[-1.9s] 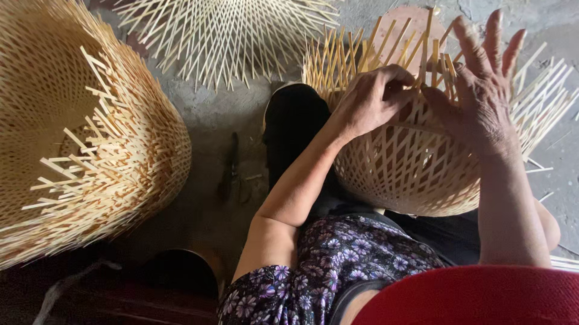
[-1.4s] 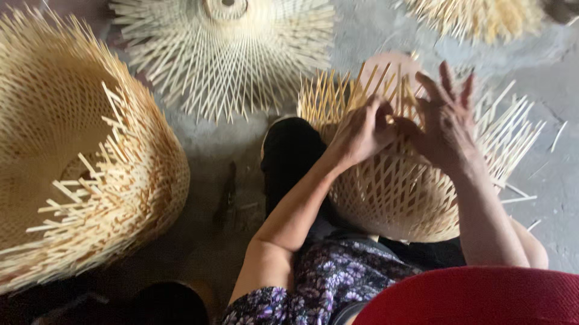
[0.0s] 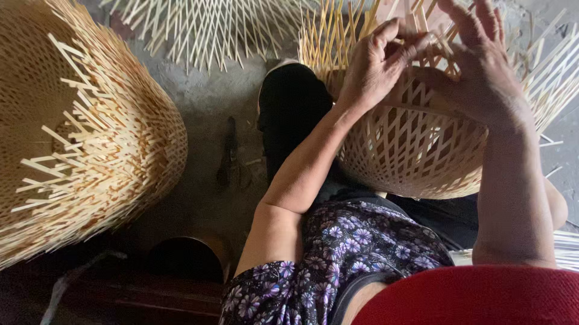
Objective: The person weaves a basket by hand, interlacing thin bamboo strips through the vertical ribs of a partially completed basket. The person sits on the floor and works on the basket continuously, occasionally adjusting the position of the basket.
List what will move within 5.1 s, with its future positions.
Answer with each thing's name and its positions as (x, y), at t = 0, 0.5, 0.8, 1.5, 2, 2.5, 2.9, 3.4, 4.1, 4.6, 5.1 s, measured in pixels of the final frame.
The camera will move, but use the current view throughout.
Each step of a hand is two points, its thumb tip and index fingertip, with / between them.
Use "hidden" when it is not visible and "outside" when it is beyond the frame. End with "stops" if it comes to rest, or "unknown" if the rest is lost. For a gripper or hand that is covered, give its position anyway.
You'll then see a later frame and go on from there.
partially woven bamboo basket: (421, 113) (425, 128) (426, 141) (445, 130) (427, 148) (433, 140) (435, 141) (443, 131) (441, 128) (426, 133) (423, 133)
left hand: (424, 46)/(425, 43) (426, 60)/(415, 55) (417, 59)/(413, 55) (416, 55)/(410, 52) (393, 71)/(384, 76) (397, 60)/(391, 61) (399, 58)/(392, 61) (405, 51)/(396, 55) (406, 48)/(398, 49) (396, 54)/(388, 59) (395, 51)/(387, 55)
right hand: (417, 79)/(423, 33) (407, 85)/(410, 64) (402, 93)/(412, 42) outside (564, 91)/outside (543, 101)/(578, 71) (544, 102)/outside (541, 113)/(577, 80) (545, 122)/outside (569, 120)/outside (526, 160)/(556, 128)

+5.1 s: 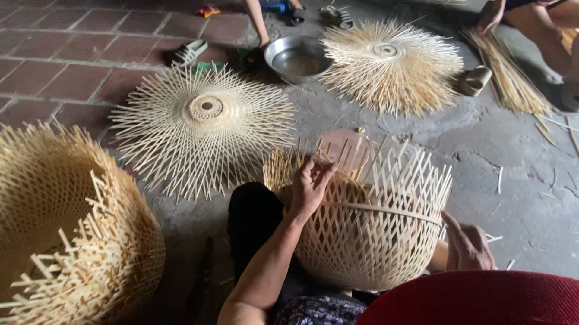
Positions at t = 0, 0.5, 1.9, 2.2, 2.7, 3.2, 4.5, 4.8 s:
long thin bamboo strip: (492, 131) (447, 200) hidden (443, 186) (437, 188) (428, 185) (428, 188) (429, 192)
left hand: (333, 163)/(329, 165) (333, 167)/(331, 169) (338, 163)/(333, 165) (336, 165)/(331, 165) (345, 163)/(335, 162) (340, 159)/(328, 144) (366, 210)/(356, 172) (364, 213)/(355, 177)
right hand: (439, 238)/(450, 213) (371, 179)/(366, 173) (485, 191)/(482, 187) (382, 170)/(384, 167) (379, 181)/(377, 173) (380, 179)/(379, 172) (376, 184)/(373, 175) (375, 189)/(374, 179)

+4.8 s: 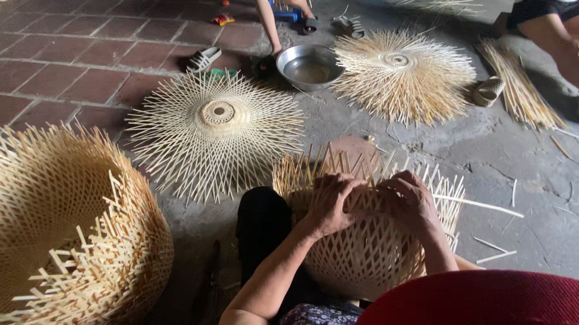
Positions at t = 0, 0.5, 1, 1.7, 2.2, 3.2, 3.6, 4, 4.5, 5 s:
partially woven bamboo basket: (368, 227) (368, 225) (369, 224) (379, 221) (377, 222) (385, 225) (385, 224) (381, 228) (391, 226) (389, 226)
long thin bamboo strip: (439, 197) (439, 195) (441, 194) (441, 203) (443, 192) (442, 201) (428, 203) (426, 215) (456, 217) (449, 214)
left hand: (372, 218)/(363, 182) (369, 214)/(362, 183) (370, 212)/(365, 178) (370, 219)/(373, 186) (371, 215)/(374, 185) (371, 218)/(378, 191) (372, 220)/(379, 192) stops
right hand: (383, 194)/(381, 184) (384, 192)/(382, 182) (382, 189)/(382, 181) (436, 216)/(439, 210) (393, 201)/(397, 183) (427, 200)/(430, 198) (426, 205)/(432, 202) (415, 213)/(418, 215) (447, 228)/(456, 218) (428, 211)/(429, 209)

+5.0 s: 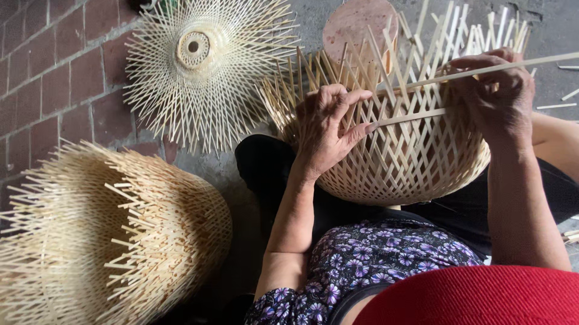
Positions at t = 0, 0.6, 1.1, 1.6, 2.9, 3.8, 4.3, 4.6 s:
partially woven bamboo basket: (396, 125) (404, 127) (415, 119) (412, 116) (395, 127) (367, 128) (376, 116) (371, 116)
long thin bamboo strip: (479, 71) (473, 92) (495, 83) (507, 76) (501, 67) outside (505, 50) (464, 72)
left hand: (376, 131)/(367, 95) (377, 140)/(367, 101) (383, 139)/(377, 100) (381, 135)/(376, 98) (367, 132)/(367, 95) (348, 127)/(347, 97) (361, 119)/(358, 87) (364, 126)/(361, 90)
right hand: (453, 76)/(454, 71) (483, 92)/(484, 97) (504, 92)/(499, 79) (490, 81)/(494, 67) (433, 99)/(432, 83) (415, 53)/(403, 59) (453, 71)/(458, 66) (470, 74)/(464, 81)

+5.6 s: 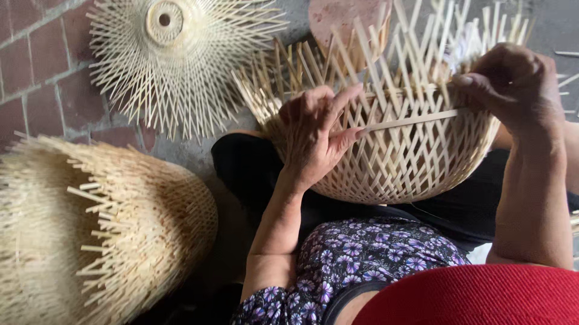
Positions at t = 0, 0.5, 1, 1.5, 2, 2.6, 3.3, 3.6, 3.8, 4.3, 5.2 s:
partially woven bamboo basket: (385, 119) (386, 113) (387, 109) (372, 133) (365, 134) (367, 120) (378, 119) (380, 118) (379, 120) (373, 124) (379, 118)
long thin bamboo strip: (461, 83) (485, 66) (491, 61) (530, 79) (449, 88) (446, 67) (466, 71) (468, 71) (464, 72) (444, 75) (453, 74)
left hand: (370, 133)/(358, 87) (369, 123)/(359, 82) (369, 119)/(360, 80) (356, 132)/(348, 99) (352, 129)/(332, 90) (302, 95)/(297, 91) (342, 79)/(334, 75) (355, 73)/(345, 74) (343, 75)/(335, 73) (339, 74)/(332, 63) (349, 70)/(328, 29)
right hand: (462, 81)/(474, 80) (449, 124)/(460, 123) (446, 122)/(455, 123) (453, 85)/(459, 76) (436, 112)/(457, 74) (443, 100)/(471, 69) (478, 71)/(489, 75) (482, 70)/(490, 74) (479, 75)/(486, 78) (447, 77)/(456, 76) (452, 76)/(463, 80)

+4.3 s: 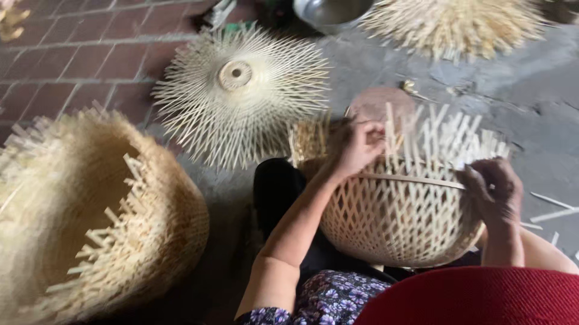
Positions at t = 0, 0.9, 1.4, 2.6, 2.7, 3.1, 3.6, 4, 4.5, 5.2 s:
partially woven bamboo basket: (398, 190) (407, 185) (403, 184) (408, 191) (412, 189) (410, 193) (415, 193) (418, 192) (412, 194) (396, 185)
left hand: (385, 142)/(382, 132) (399, 140)/(394, 107) (403, 144)/(400, 125) (418, 151)/(418, 131) (430, 148)/(428, 128) (423, 158)/(423, 137) (437, 154)/(429, 151) (451, 156)/(444, 143) (456, 157)/(449, 125) (357, 115)/(351, 102)

